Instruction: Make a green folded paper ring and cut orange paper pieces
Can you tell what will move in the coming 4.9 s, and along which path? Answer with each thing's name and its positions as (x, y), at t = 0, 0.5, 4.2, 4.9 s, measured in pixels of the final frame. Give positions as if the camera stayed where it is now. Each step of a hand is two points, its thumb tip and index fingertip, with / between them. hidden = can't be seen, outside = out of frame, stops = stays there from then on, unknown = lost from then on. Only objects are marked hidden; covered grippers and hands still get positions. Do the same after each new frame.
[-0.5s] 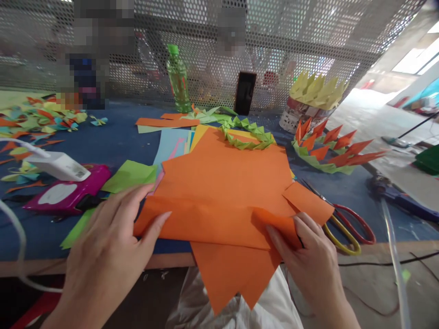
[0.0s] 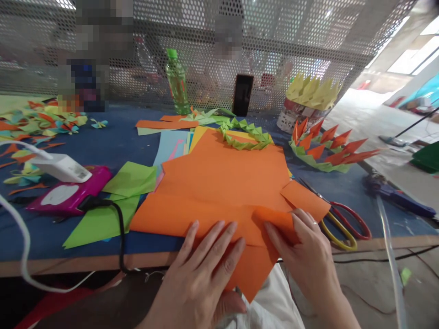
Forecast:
left hand: (246, 309)/(244, 244) (244, 298)/(244, 243) (141, 260)/(142, 226) (171, 272)/(176, 233)

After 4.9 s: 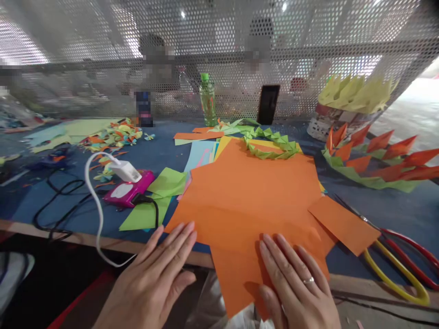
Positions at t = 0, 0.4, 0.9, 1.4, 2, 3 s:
large orange paper sheet: (240, 224) (242, 226) (242, 227) (240, 223) (244, 232) hidden
left hand: (191, 271)/(197, 235) (176, 253)/(177, 222) (198, 233)/(196, 195) (194, 232)/(202, 194) (163, 235)/(170, 214) unknown
right hand: (265, 280)/(262, 247) (267, 282)/(263, 247) (303, 249)/(300, 221) (288, 244)/(292, 214) (340, 251)/(333, 239) (389, 244)/(422, 194)

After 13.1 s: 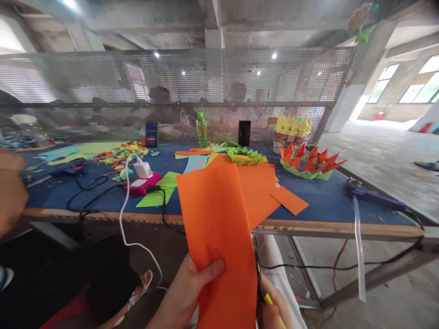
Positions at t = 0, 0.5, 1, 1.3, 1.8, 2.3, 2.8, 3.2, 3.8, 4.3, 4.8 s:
large orange paper sheet: (221, 247) (223, 248) (223, 249) (223, 249) (222, 249) (222, 249) (226, 251) (228, 252) (229, 253) (229, 255) (231, 257)
scissors with yellow and red handles: hidden hidden (265, 284) (264, 283) (264, 283) (265, 283) (266, 280) (268, 278) stops
left hand: (228, 263)/(227, 253) (229, 266)/(229, 252) (230, 265)/(230, 256) (230, 264)/(230, 254) (228, 262)/(228, 253) (229, 264)/(230, 254) (235, 268)/(235, 255) (237, 270)/(236, 253) (240, 276)/(241, 254) (243, 282)/(241, 257) (246, 282)/(246, 265)

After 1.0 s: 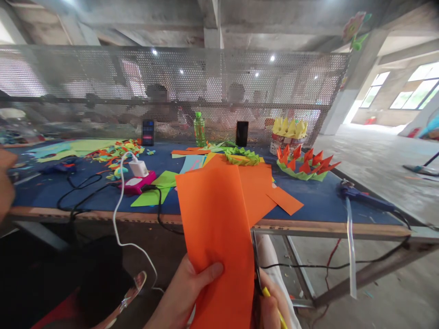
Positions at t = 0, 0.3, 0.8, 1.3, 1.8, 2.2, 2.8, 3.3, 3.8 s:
large orange paper sheet: (219, 249) (219, 249) (218, 249) (219, 249) (222, 251) (224, 252) (225, 253) (225, 255) (227, 257)
scissors with yellow and red handles: (260, 283) (260, 282) (260, 282) (260, 282) (261, 279) (263, 278) stops
left hand: (226, 265)/(226, 256) (225, 264)/(226, 254) (224, 262)/(224, 253) (225, 264)/(226, 254) (231, 268)/(231, 255) (233, 269)/(232, 253) (235, 275)/(237, 254) (238, 281)/(236, 257) (241, 281)/(242, 264)
right hand: (270, 296)/(237, 263) (272, 296)/(243, 262) (270, 297)/(242, 264) (268, 298)/(239, 265) (273, 296)/(238, 263) (270, 290)/(248, 261) (278, 291)/(240, 277) (280, 293)/(243, 294) (289, 297)/(244, 295)

